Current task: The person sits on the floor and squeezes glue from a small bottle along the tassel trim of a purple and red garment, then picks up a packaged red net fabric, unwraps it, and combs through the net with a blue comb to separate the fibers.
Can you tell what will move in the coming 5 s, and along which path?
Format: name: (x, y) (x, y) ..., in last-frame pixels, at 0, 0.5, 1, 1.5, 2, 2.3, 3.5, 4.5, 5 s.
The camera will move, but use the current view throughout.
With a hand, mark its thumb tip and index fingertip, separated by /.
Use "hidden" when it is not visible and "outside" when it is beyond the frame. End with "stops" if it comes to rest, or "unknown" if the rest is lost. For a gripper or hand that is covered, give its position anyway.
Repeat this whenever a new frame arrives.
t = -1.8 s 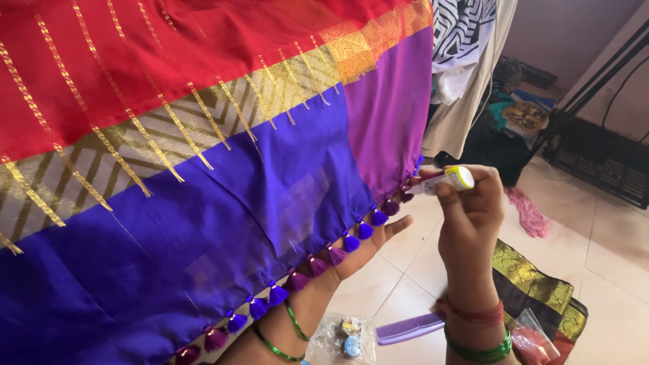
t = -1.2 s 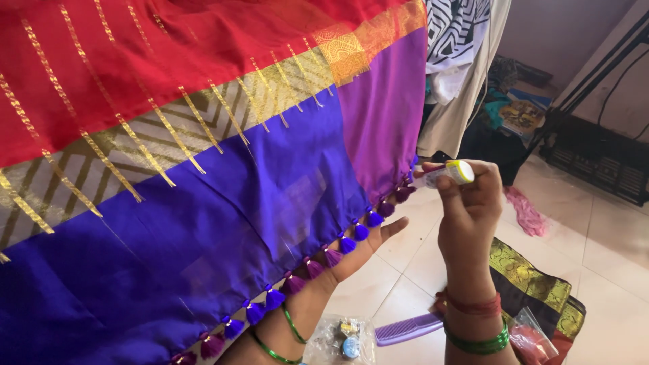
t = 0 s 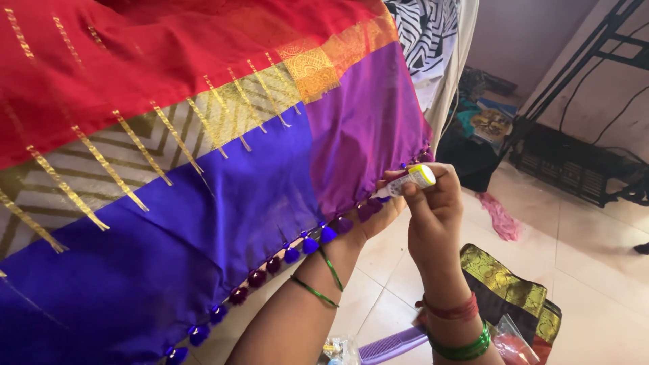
small glue bottle with yellow base: (411, 180) (418, 170) (432, 166) (428, 160) (436, 162) (445, 160) (455, 133) (432, 141) (428, 146)
red and purple sari with tassels: (198, 177) (194, 180) (190, 180) (187, 182) (191, 184) (190, 185) (177, 178) stops
left hand: (383, 175)/(386, 172) (391, 185)/(423, 184) (389, 184)/(410, 171) (369, 164)/(398, 159) (377, 166)/(407, 157) (377, 163)/(407, 155) (378, 158)/(410, 147) (378, 153)/(405, 147) (383, 155)/(404, 149)
right hand: (407, 182)/(413, 173) (419, 170)/(425, 163) (428, 164)/(437, 158) (425, 159)/(434, 154) (433, 157)/(439, 153) (441, 156)/(450, 151) (447, 130)/(453, 128) (425, 139)/(431, 136) (420, 145)/(426, 141)

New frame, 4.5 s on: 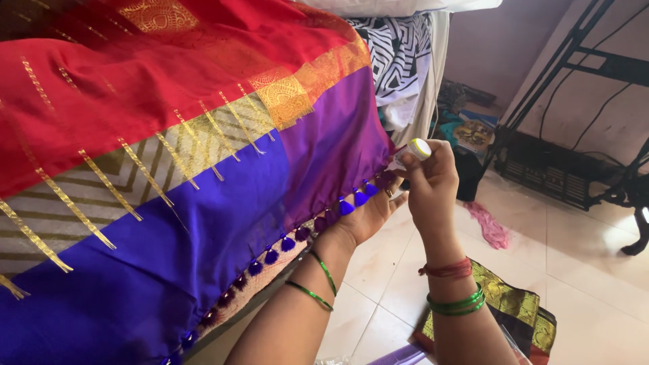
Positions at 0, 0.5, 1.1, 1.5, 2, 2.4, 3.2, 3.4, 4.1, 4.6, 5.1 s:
small glue bottle with yellow base: (412, 154) (409, 158) (436, 252) outside outside stops
red and purple sari with tassels: (172, 203) (171, 204) outside stops
orange-red fiber bundle: (516, 353) (516, 353) (516, 353) (516, 353) outside outside outside outside stops
small clear zip bag: (515, 347) (515, 347) (515, 347) (515, 347) outside outside outside outside stops
small red pouch: hidden hidden hidden hidden hidden outside outside outside (337, 329) (376, 310) (376, 310)
clear plastic bag with thread spools: outside outside outside outside outside outside outside outside (346, 298) (402, 285) (402, 285)
left hand: (366, 167)/(392, 160) (371, 169)/(391, 162) (354, 199)/(380, 193) (332, 310)/(348, 318) outside outside outside outside outside outside outside
right hand: (410, 152)/(415, 149) (404, 158)/(411, 154) (433, 249)/(437, 246) outside outside outside outside outside (328, 340)/(335, 302) outside outside

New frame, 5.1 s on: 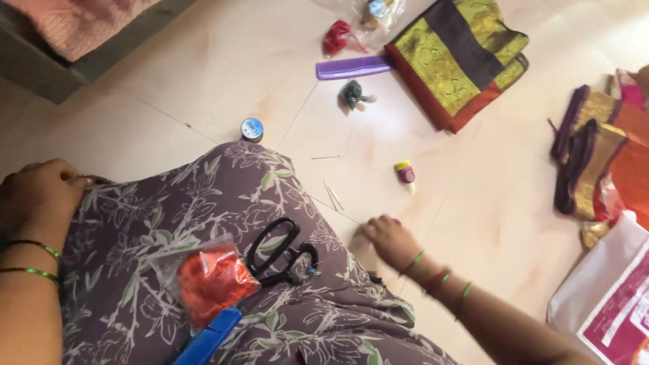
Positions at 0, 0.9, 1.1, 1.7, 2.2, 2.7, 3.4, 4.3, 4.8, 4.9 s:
folded rust cloth with green-gold border: (456, 59) (456, 59) (456, 59) (456, 59) (456, 59) (456, 59) (490, 78) (474, 96) (461, 89) (443, 108)
left hand: (81, 183)/(64, 187) (221, 296)/(224, 277) (231, 302)/(232, 285) outside (123, 227)/(125, 201) (95, 180)/(77, 174) (108, 200)/(106, 197) unknown
right hand: (375, 238)/(363, 228) (257, 306)/(248, 300) (261, 300)/(250, 300) (332, 174)/(326, 160) (338, 243)/(333, 215) (337, 208)/(336, 177) (463, 130)/(465, 123) (490, 113)/(510, 130) (430, 145)/(439, 120) (415, 159)/(423, 132)

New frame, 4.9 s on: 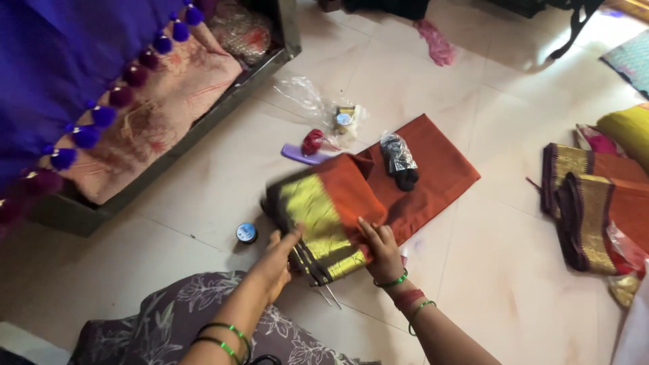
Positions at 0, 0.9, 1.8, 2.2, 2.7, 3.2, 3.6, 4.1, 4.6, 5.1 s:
folded rust cloth with green-gold border: (365, 198) (330, 216) outside stops
black thread in clear packet: (400, 161) (375, 160) outside hidden hidden hidden outside stops
left hand: (301, 227)/(284, 223) (288, 235)/(288, 245) outside outside outside outside outside outside outside outside
right hand: (363, 241)/(360, 218) (362, 183)/(368, 178) outside outside outside outside outside outside outside outside

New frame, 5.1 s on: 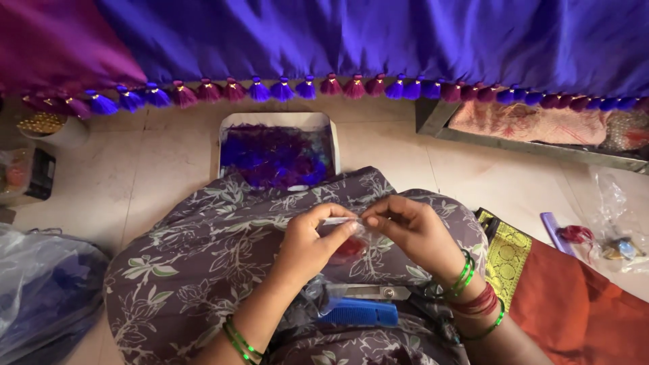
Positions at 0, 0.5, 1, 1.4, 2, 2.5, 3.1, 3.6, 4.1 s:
orange-red fiber bundle: (348, 248) (349, 252) (346, 258) (313, 259) (316, 290) (300, 273) (330, 263) (350, 269) (350, 249)
small clear zip bag: (347, 239) (353, 248) (352, 252) (319, 247) (325, 278) (305, 262) (325, 251) (343, 263) (340, 250)
left hand: (353, 226)/(354, 221) (349, 235)/(345, 232) (345, 237)/(343, 235) (313, 218)/(308, 214) (322, 247)/(320, 253) (310, 220)/(296, 235) (290, 216)/(295, 235) (311, 243)/(326, 237) (310, 256)/(321, 250)
right hand: (371, 222)/(365, 218) (366, 233)/(362, 226) (365, 219)/(365, 212) (339, 161)/(340, 157) (377, 185)/(373, 174) (328, 247)/(327, 230) (329, 228)/(327, 223) (347, 228)/(340, 208) (360, 230)/(355, 208)

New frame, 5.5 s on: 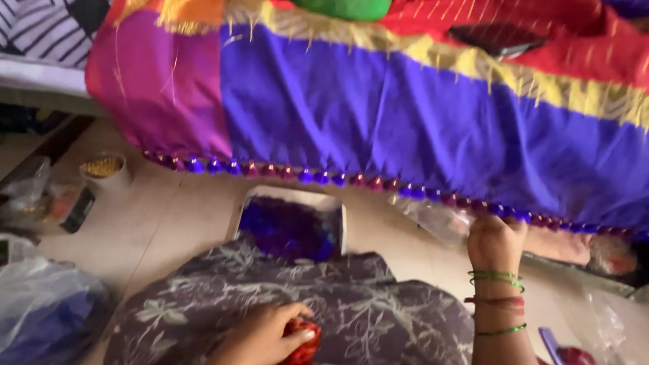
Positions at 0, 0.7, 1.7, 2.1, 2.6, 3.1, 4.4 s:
red and purple sari with tassels: (390, 117) (426, 88) (428, 173) stops
orange-red fiber bundle: (301, 341) hidden (313, 290) (327, 309) (358, 303) (356, 312) (365, 292)
left hand: (311, 334)/(309, 314) (362, 179)/(399, 150) (296, 232)/(299, 224) (326, 314)/(322, 293) (331, 285)/(339, 279) (342, 313)/(340, 303) (375, 303)/(375, 290)
right hand: (485, 213)/(493, 203) (582, 210)/(574, 180) (522, 198)/(529, 190) (463, 237)/(466, 227) (373, 289)/(367, 275) (410, 286)/(405, 278) (384, 308)/(388, 302)

